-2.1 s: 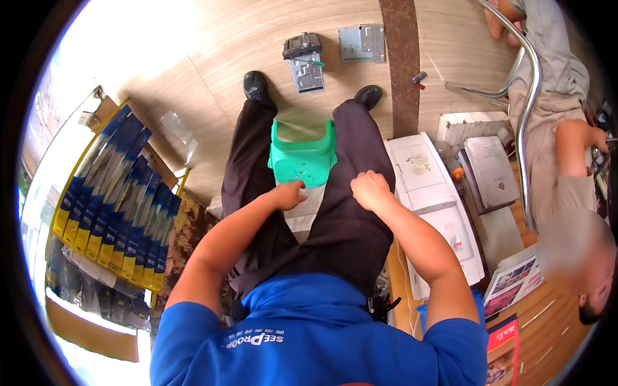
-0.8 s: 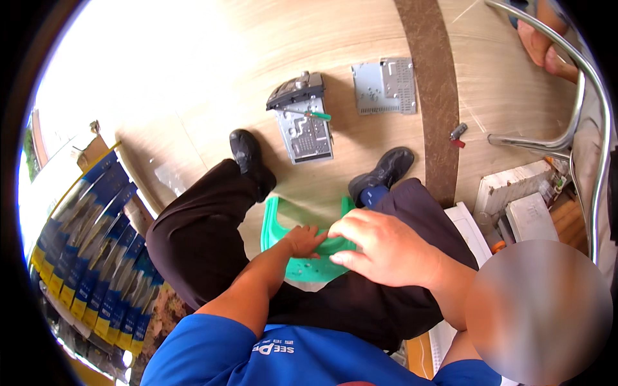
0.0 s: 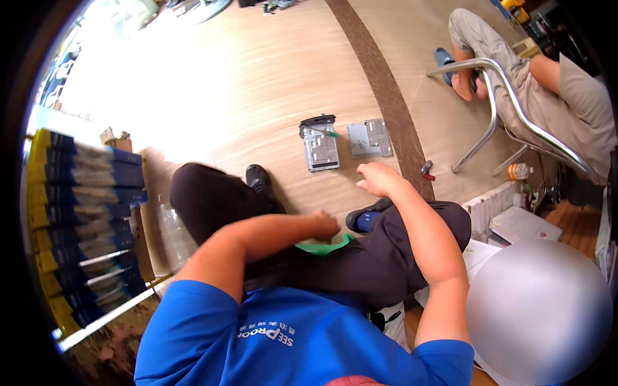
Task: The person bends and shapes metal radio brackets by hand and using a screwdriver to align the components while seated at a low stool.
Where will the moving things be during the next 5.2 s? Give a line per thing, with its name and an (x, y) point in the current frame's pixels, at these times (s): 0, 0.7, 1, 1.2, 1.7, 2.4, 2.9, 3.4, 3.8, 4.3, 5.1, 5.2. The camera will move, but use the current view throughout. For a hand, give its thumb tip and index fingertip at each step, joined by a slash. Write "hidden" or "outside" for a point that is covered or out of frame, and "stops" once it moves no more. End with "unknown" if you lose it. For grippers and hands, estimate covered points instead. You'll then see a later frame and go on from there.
green-handled screwdriver: (326, 133) (326, 133) (335, 135) (343, 130) (365, 114) (383, 95) (386, 177) hidden hidden hidden hidden hidden
left hand: (327, 244)/(333, 231) (334, 109)/(337, 85) (330, 97)/(328, 82) (334, 101)/(330, 90) (345, 98)/(345, 81) (359, 96)/(349, 97) (345, 106)/(343, 98) (335, 116)/(330, 106) (335, 118)/(333, 107) (340, 122)/(336, 109) stops
right hand: (359, 186)/(360, 173) (362, 150)/(365, 151) (341, 139)/(342, 137) (341, 145)/(341, 140) (370, 126)/(370, 120) (399, 94)/(390, 95) (384, 162)/(383, 162) (378, 165)/(379, 165) stops

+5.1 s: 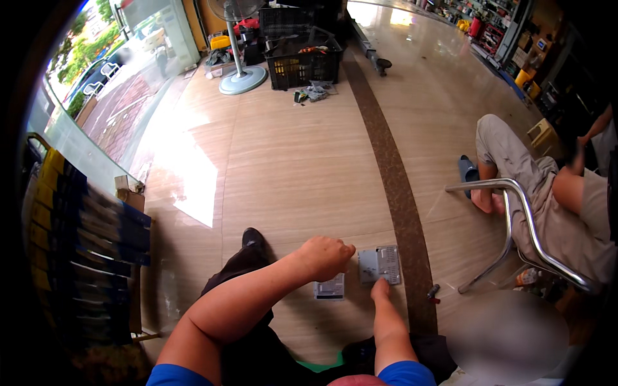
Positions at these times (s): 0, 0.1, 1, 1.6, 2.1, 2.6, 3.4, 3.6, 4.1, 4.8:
green-handled screwdriver: hidden hidden hidden hidden (413, 285) (420, 295) hidden hidden hidden (407, 242)
left hand: (344, 271)/(344, 255) (343, 271)/(343, 256) (368, 242)/(370, 217) (366, 238)/(372, 246) (363, 199)/(371, 209) (376, 255)/(368, 262) (358, 270)/(349, 268) (356, 271)/(347, 268) (353, 269)/(347, 266) (369, 232)/(369, 226)
right hand: (379, 282)/(378, 282) (380, 280)/(379, 281) (393, 220)/(391, 223) (371, 245)/(370, 247) (423, 236)/(419, 240) (425, 255)/(423, 256) (368, 332)/(370, 332) (368, 333)/(369, 333) (360, 330)/(360, 329) (394, 238)/(392, 238)

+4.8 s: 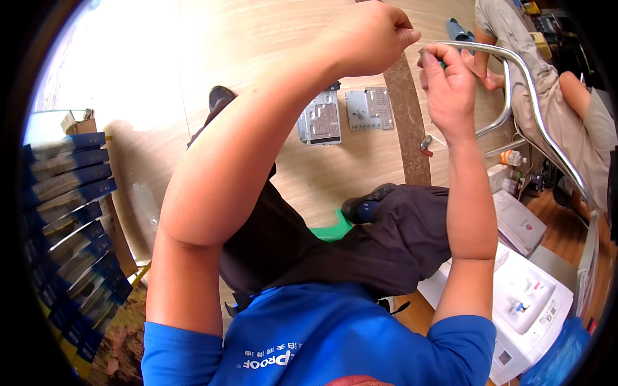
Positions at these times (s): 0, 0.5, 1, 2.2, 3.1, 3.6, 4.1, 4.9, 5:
green-handled screwdriver: (439, 62) (441, 66) (452, 79) hidden hidden hidden hidden hidden hidden
left hand: (405, 36)/(398, 33) (422, 34)/(412, 51) (427, 48)/(425, 62) (404, 44)/(401, 57) (404, 51)/(403, 63) (414, 55)/(410, 66) (349, 60)/(351, 60) (338, 54)/(342, 52) (336, 63)/(346, 58)
right hand: (424, 55)/(420, 56) (422, 50)/(422, 45) (436, 63)/(441, 59) (416, 57)/(420, 53) (419, 61)/(421, 60) (420, 61)/(421, 60) (348, 86)/(350, 84) (332, 103)/(332, 99) (331, 103)/(330, 99)

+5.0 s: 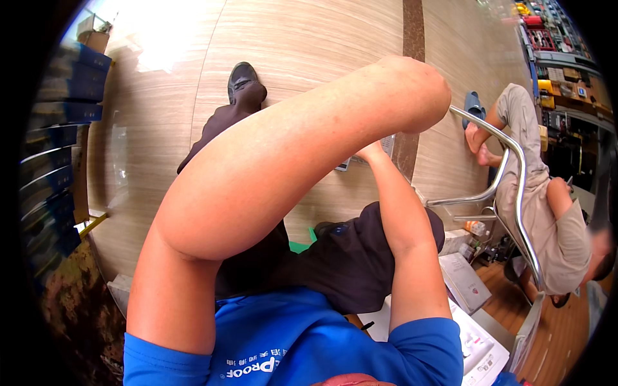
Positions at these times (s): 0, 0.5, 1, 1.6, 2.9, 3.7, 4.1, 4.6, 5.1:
left hand: (404, 112)/(410, 110) (407, 113)/(411, 111) (411, 114)/(410, 110) (419, 121)/(423, 103) (418, 124)/(417, 123) (422, 132)/(420, 120) (420, 130)/(418, 123) unknown
right hand: (345, 128)/(346, 123) (346, 127)/(344, 117) (349, 124)/(353, 119) (383, 134)/(387, 133) (365, 133)/(363, 131) (359, 131)/(359, 128) (357, 132)/(362, 132) (353, 132)/(359, 132) (360, 132)/(353, 121)

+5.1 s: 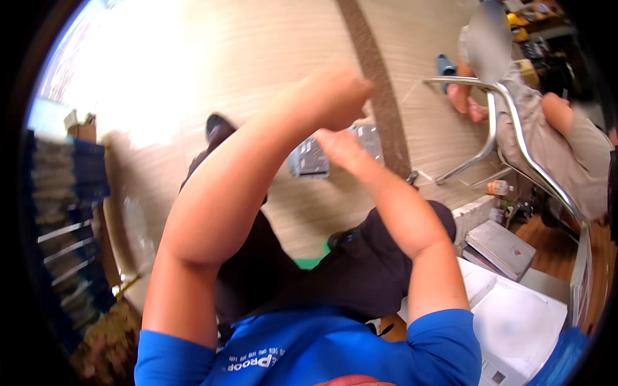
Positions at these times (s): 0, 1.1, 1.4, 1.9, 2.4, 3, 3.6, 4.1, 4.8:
left hand: (360, 112)/(357, 100) (356, 120)/(357, 101) (356, 121)/(351, 106) (351, 125)/(350, 109) (355, 122)/(357, 120) (356, 124)/(358, 121) (360, 129)/(356, 119) (352, 127)/(353, 113) (349, 128)/(345, 112)
right hand: (322, 137)/(313, 130) (321, 137)/(319, 134) (321, 139)/(313, 131) (317, 136)/(318, 130) (327, 131)/(329, 115) (325, 134)/(326, 120) (318, 136)/(315, 118) (305, 138)/(307, 123) (309, 135)/(302, 124)

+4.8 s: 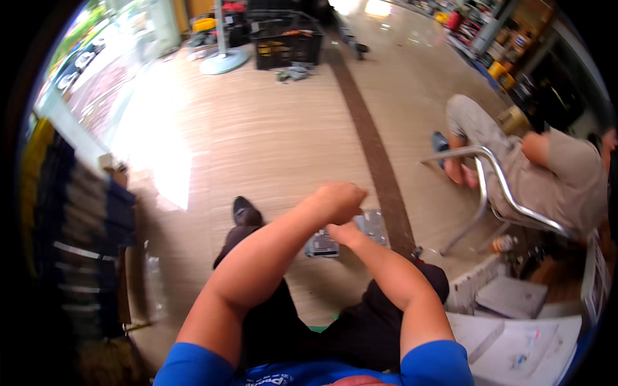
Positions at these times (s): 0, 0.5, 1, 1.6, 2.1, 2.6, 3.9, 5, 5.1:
left hand: (354, 214)/(352, 200) (324, 130)/(311, 84) outside unknown
right hand: (324, 220)/(318, 211) (328, 225)/(321, 213) (332, 222)/(323, 210) (328, 223)/(320, 214) (334, 223)/(329, 215) (336, 223)/(333, 219) (326, 225)/(325, 215) (321, 223)/(320, 215) (320, 223)/(320, 215)

